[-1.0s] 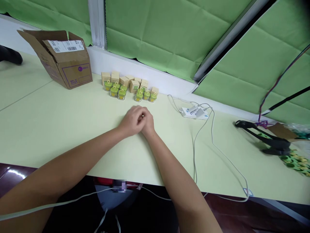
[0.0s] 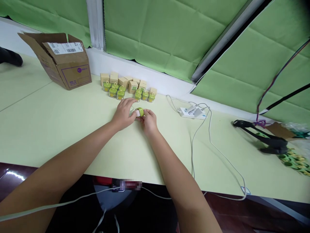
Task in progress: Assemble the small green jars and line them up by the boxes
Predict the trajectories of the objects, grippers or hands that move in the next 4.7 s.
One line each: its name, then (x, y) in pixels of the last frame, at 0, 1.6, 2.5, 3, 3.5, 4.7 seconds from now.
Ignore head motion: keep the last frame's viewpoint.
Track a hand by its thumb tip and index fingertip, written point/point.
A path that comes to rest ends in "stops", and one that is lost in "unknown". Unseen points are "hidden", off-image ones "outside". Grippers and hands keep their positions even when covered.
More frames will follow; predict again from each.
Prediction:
green square jar cap: (141, 113) (138, 106) (143, 113) (143, 113) hidden (145, 116)
left hand: (134, 112)/(137, 103) (137, 103)/(138, 105) (143, 117)/(144, 110) (139, 117)/(144, 114) (140, 117)/(142, 116) (142, 117)/(143, 118)
right hand: (143, 109)/(143, 110) (109, 226)/outside (143, 109)/(145, 106) (141, 113)/(141, 110) (142, 113)/(140, 111) (146, 110)/(143, 113)

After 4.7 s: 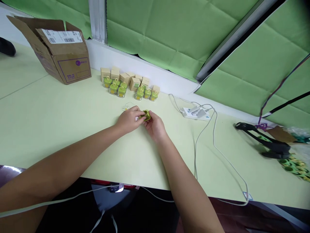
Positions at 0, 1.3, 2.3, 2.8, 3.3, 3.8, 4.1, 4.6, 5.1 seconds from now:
white plastic cap insert: (137, 118) (131, 111) (132, 112) (134, 114) (133, 116) (134, 116) (134, 113) (134, 109) (144, 111)
left hand: (144, 117)/(145, 117) (145, 113)/(141, 112) (142, 114)/(138, 115) (144, 116)/(141, 118) (140, 117)/(139, 118) (140, 118)/(140, 119) (138, 119)/(138, 122) (138, 113)/(141, 106) (139, 117)/(150, 103)
right hand: (148, 110)/(146, 113) (144, 113)/(145, 112) (145, 112)/(145, 111) (142, 114)/(142, 110) (152, 115)/(153, 111) (152, 116)/(149, 117) (151, 116)/(150, 114) (152, 112)/(151, 110) (141, 115)/(143, 112)

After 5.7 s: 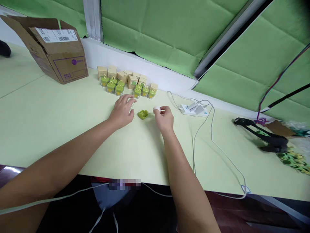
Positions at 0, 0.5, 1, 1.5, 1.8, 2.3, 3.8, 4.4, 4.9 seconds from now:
white plastic cap insert: (157, 110) hidden hidden hidden hidden (153, 119) hidden hidden hidden
thin yellow-green cord loop: (129, 108) (132, 111) (132, 111) (134, 110) (134, 109) (133, 108) (140, 107) (141, 109) (141, 111)
left hand: (132, 110)/(137, 102) (128, 111)/(132, 102) (130, 112)/(134, 104) (131, 113)/(136, 112) (131, 116)/(135, 116) (132, 116)/(135, 116) (139, 110)/(140, 106) (136, 108)/(124, 112) (137, 112)/(135, 112)
right hand: (155, 109)/(159, 109) (150, 115)/(154, 116) (155, 112)/(158, 115) (154, 115)/(155, 118) (153, 118)/(155, 119) (157, 108)/(152, 112) (146, 110)/(144, 109) (148, 113)/(147, 110) (145, 115)/(143, 112)

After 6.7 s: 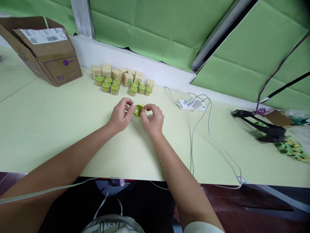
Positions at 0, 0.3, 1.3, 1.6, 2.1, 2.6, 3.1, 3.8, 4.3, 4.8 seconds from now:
thin yellow-green cord loop: (138, 108) (138, 110) hidden hidden hidden hidden hidden (138, 121) hidden hidden
left hand: (136, 106)/(133, 105) (137, 101)/(139, 113) (135, 102)/(140, 105) (137, 105)/(141, 104) (139, 108)/(142, 104) (137, 106)/(140, 103) (138, 106)/(140, 103) (140, 108)/(142, 104) (139, 110)/(143, 110) (138, 109)/(143, 110)
right hand: (144, 109)/(143, 109) (143, 109)/(141, 109) (137, 111)/(134, 109) (137, 111)/(135, 108) (136, 111)/(134, 110) (135, 111)/(133, 108) (135, 110)/(135, 108) (134, 110)/(137, 111) (133, 113)/(138, 111) (135, 113)/(138, 111)

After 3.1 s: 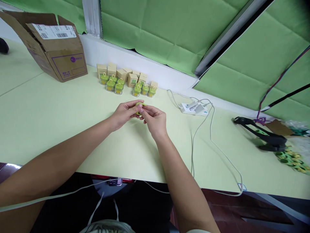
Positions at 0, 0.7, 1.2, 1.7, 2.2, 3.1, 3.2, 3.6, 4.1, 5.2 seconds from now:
green square jar cap: (139, 108) (140, 109) (141, 114) (142, 113) (142, 115) (141, 111) (144, 110) (143, 110) (143, 110) (140, 107)
left hand: (142, 105)/(145, 102) (144, 107)/(146, 104) (144, 108)/(147, 110) (143, 107)/(147, 109) (144, 110)/(147, 112) (142, 103)/(144, 111) (143, 106)/(144, 108) (145, 106)/(142, 110) (146, 108)/(141, 113) (141, 108)/(138, 110)
right hand: (139, 108)/(139, 107) (139, 108)/(140, 111) (138, 111)/(142, 110) (140, 111)/(141, 110) (137, 113)/(142, 112) (140, 111)/(143, 112) (141, 110)/(142, 110) (141, 109)/(142, 110) (141, 108)/(143, 109) (149, 111)/(153, 116)

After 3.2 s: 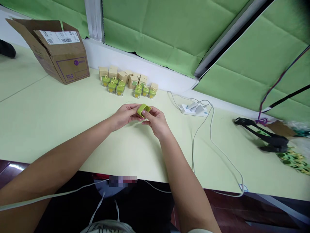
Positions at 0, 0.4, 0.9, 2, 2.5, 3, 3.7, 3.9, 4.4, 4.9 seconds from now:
green square jar cap: (144, 111) (143, 111) (143, 111) (140, 108) (141, 109) (142, 112) (137, 106) stops
white plastic cap insert: hidden hidden hidden (152, 120) (152, 120) (152, 120) (150, 116) (148, 112) (144, 110) (144, 109)
left hand: (143, 106)/(145, 109) (145, 107)/(142, 111) (146, 109)/(141, 113) (141, 109)/(139, 110) (141, 107)/(138, 112) (139, 109)/(138, 112) (136, 103)/(135, 107) stops
right hand: (141, 110)/(143, 111) (141, 110)/(143, 110) (141, 108)/(143, 110) (149, 112)/(153, 116) outside (130, 232)/(129, 228) (148, 115)/(149, 115) (148, 107)/(147, 108) (143, 110)/(145, 106) (144, 111)/(146, 106)

